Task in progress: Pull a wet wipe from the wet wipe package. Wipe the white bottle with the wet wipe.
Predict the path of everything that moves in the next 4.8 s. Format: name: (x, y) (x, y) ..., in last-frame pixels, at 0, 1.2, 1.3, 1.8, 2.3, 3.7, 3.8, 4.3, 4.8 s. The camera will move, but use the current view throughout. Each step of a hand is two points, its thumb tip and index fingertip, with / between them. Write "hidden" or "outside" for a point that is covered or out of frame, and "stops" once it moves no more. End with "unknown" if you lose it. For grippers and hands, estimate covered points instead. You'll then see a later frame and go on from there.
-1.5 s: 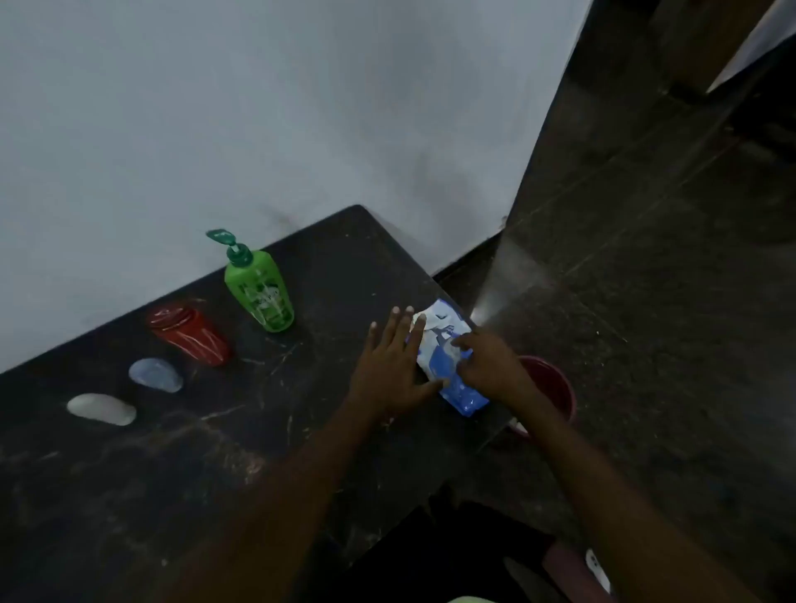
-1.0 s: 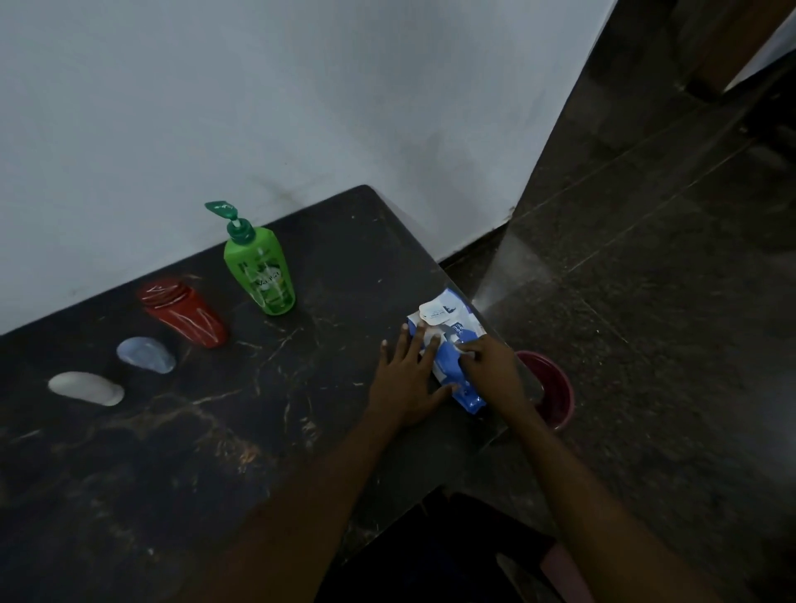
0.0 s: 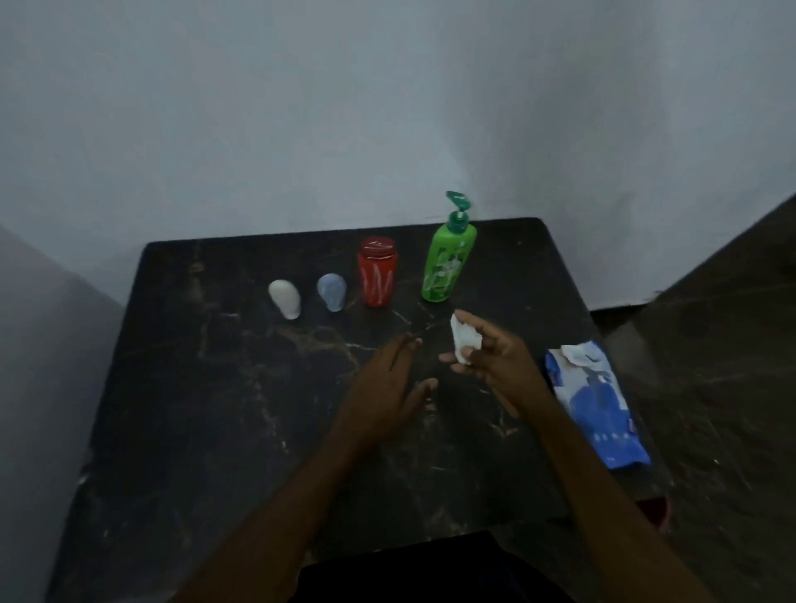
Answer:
white wet wipe: (465, 338) (338, 345) (342, 346) (384, 391) (433, 436) (436, 437) (408, 455) (410, 458) (417, 452)
small white bottle: (285, 298) (287, 295) (286, 297) (336, 371) (401, 425) (405, 437) stops
left hand: (434, 377)/(417, 335) (301, 318)/(273, 296) (301, 320)/(272, 300) (349, 408)/(322, 369) (392, 458)/(383, 440) (395, 459)/(391, 439) (394, 458)/(390, 439) (397, 459)/(390, 438) (397, 464)/(390, 446)
right hand: (460, 353)/(455, 317) (335, 348)/(331, 333) (339, 349)/(336, 333) (383, 395)/(379, 379) (430, 442)/(426, 435) (430, 438)/(431, 430) (406, 456)/(403, 447) (407, 460)/(406, 451) (415, 452)/(415, 442)

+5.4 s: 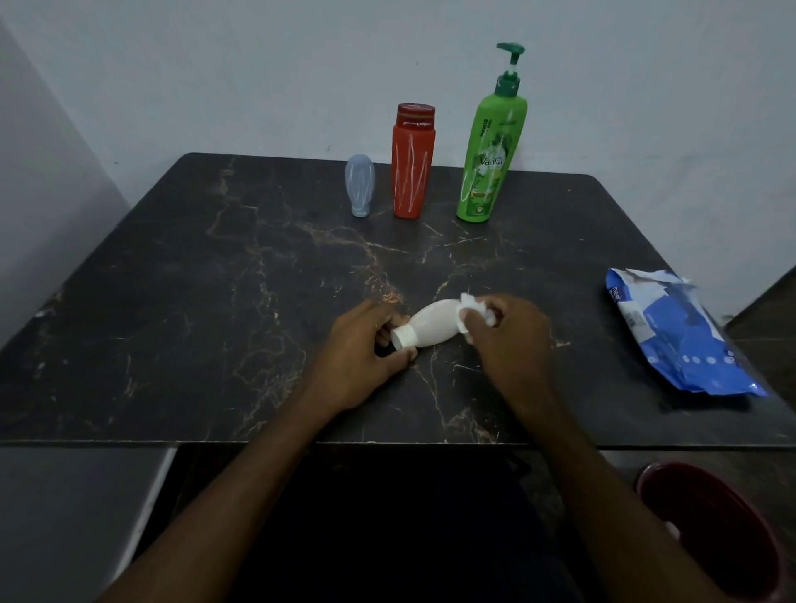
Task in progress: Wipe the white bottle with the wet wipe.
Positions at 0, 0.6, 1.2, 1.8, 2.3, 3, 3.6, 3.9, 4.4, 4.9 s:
white wet wipe: (473, 311) (474, 304) (471, 310) (470, 305) (468, 311) (482, 324) (476, 326) (473, 333) (426, 345) (433, 341)
left hand: (413, 352)/(405, 327) (415, 353)/(407, 326) (410, 349)/(409, 317) (408, 349)/(406, 323) (398, 345)/(404, 315) (403, 338)/(402, 311) (404, 342)/(402, 317) (405, 338)/(405, 319) (407, 343)/(408, 313) (407, 347)/(408, 316)
right hand: (469, 309)/(469, 311) (470, 303)/(470, 298) (460, 311)/(467, 291) (463, 297)/(463, 286) (463, 305)/(463, 292) (474, 316)/(473, 309) (470, 320)/(468, 307) (466, 327)/(468, 316) (418, 340)/(420, 332) (427, 336)/(426, 333)

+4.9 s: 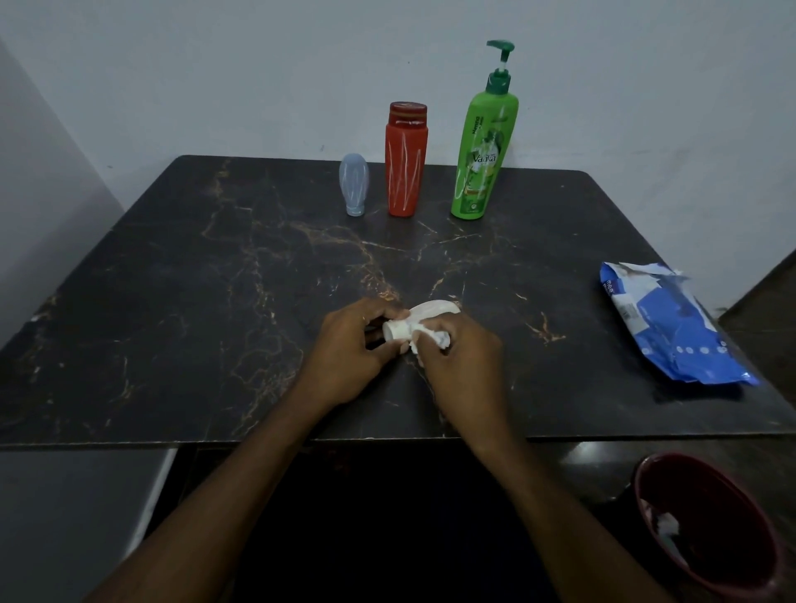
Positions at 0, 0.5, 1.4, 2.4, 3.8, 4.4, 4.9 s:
white wet wipe: (429, 337) (426, 339) (469, 309) (470, 296) (431, 320) (441, 314) (466, 308)
small white bottle: (422, 317) (423, 317) (424, 324) (434, 323) (411, 340) (422, 334) (432, 329)
left hand: (404, 344)/(404, 314) (406, 345)/(405, 317) (404, 347)/(398, 325) (407, 349)/(415, 325) (406, 344)/(413, 331) (406, 349)/(427, 327) (408, 347)/(419, 323)
right hand: (423, 332)/(423, 329) (420, 336)/(421, 326) (464, 304)/(465, 295) (465, 293)/(462, 282) (421, 317)/(411, 310) (429, 315)/(429, 312) (457, 306)/(458, 298)

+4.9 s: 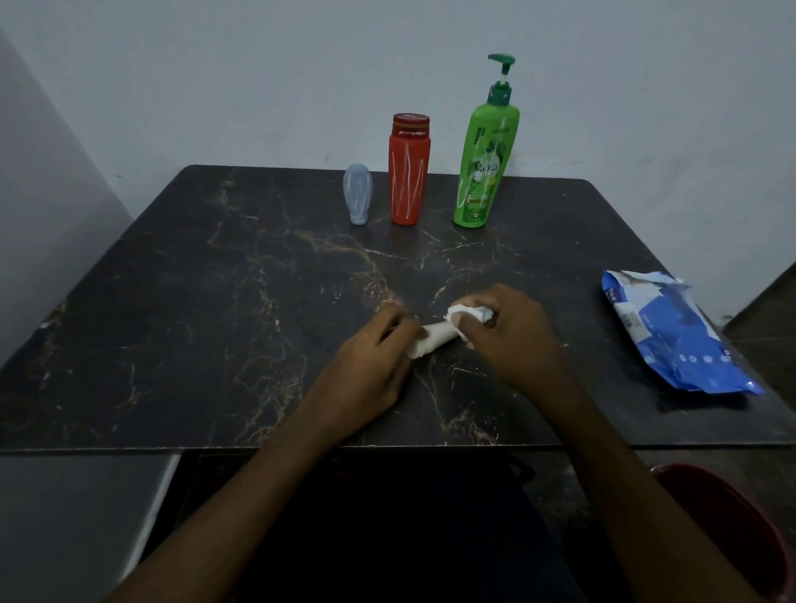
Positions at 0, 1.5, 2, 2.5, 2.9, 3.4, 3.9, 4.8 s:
white wet wipe: (468, 316) (468, 327) (442, 327) (448, 325) (452, 329) (457, 320) (451, 310) (444, 309)
small white bottle: (434, 337) (406, 324) (406, 322) (401, 323) (405, 322) (412, 319) (410, 321) (410, 328)
left hand: (410, 354)/(421, 331) (405, 318)/(410, 296) (408, 329)/(407, 302) (409, 330)/(404, 309) (407, 332)/(401, 315) (404, 338)/(401, 322) (426, 335)/(406, 309) (415, 345)/(405, 321)
right hand: (459, 313)/(460, 306) (461, 323)/(457, 305) (436, 326)/(430, 309) (435, 327)/(438, 318) (438, 328)/(442, 322) (445, 320)/(448, 314) (441, 311)/(439, 294) (435, 312)/(432, 295)

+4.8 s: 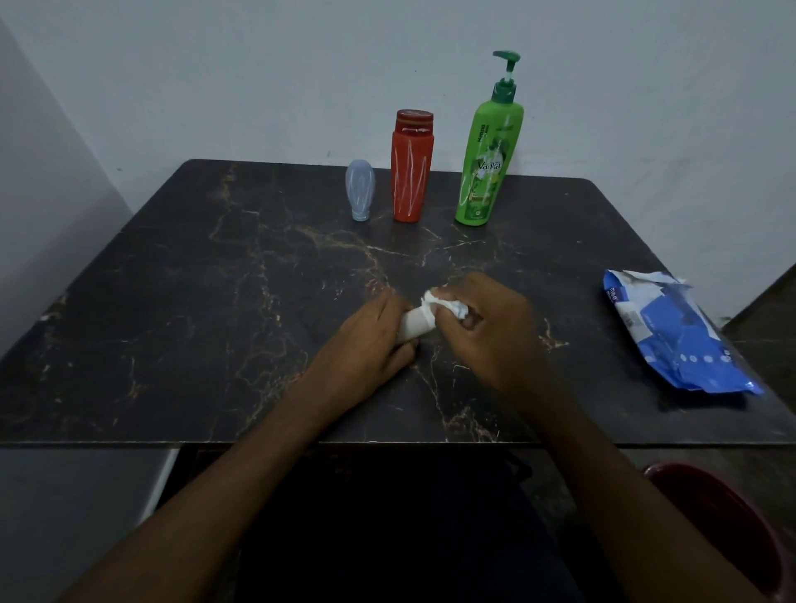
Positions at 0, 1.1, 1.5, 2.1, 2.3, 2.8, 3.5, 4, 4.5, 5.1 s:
white wet wipe: (446, 306) (447, 305) (458, 288) (466, 304) (464, 297) (461, 294) (447, 286) (460, 308) (459, 295) (473, 323)
left hand: (416, 341)/(407, 318) (424, 349)/(422, 325) (427, 332)/(410, 320) stops
right hand: (438, 309)/(435, 292) (454, 308)/(433, 307) (461, 290)/(452, 278) (453, 307)/(452, 303) (450, 303)/(448, 296) (449, 300)/(448, 296) (448, 288)/(437, 282) (456, 306)/(447, 310) (462, 288)/(455, 289) (470, 323)/(465, 307)

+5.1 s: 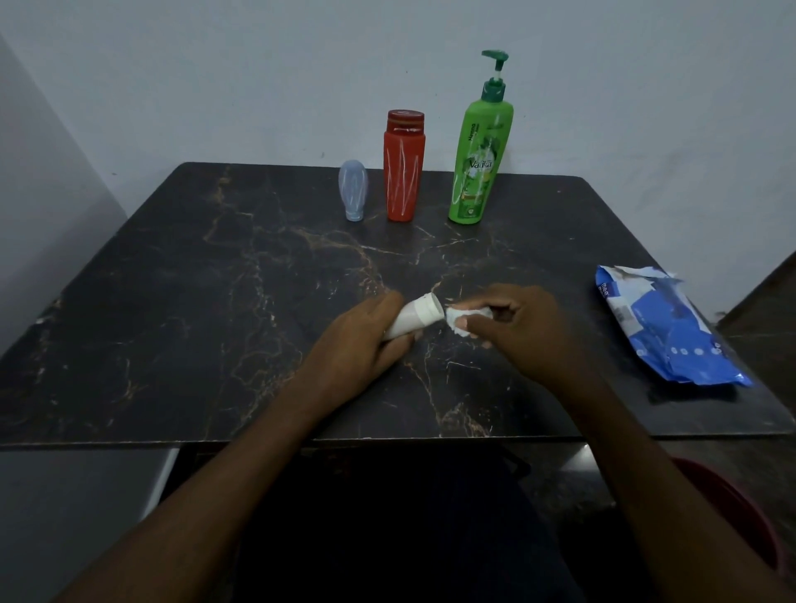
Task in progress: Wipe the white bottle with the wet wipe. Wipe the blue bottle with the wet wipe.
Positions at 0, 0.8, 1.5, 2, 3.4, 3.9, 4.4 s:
white wet wipe: (465, 320) (433, 275) (389, 236) (391, 231) (392, 234) (393, 233) (424, 255)
small white bottle: (408, 318) (374, 289) (293, 168) (310, 179) (317, 187) stops
small blue bottle: (352, 189) (352, 189) (352, 189) (352, 189) (352, 189) (356, 188) (360, 266)
left hand: (415, 333)/(402, 321) (376, 299)/(361, 277) (299, 178)/(294, 153) (313, 188)/(312, 165) (347, 166)/(347, 138) (357, 169)/(354, 154) (338, 249)/(338, 250)
right hand: (462, 319)/(457, 304) (429, 276)/(424, 270) (382, 234)/(381, 234) (387, 228)/(384, 224) (388, 229)/(385, 228) (390, 229)/(387, 227) (422, 250)/(416, 248)

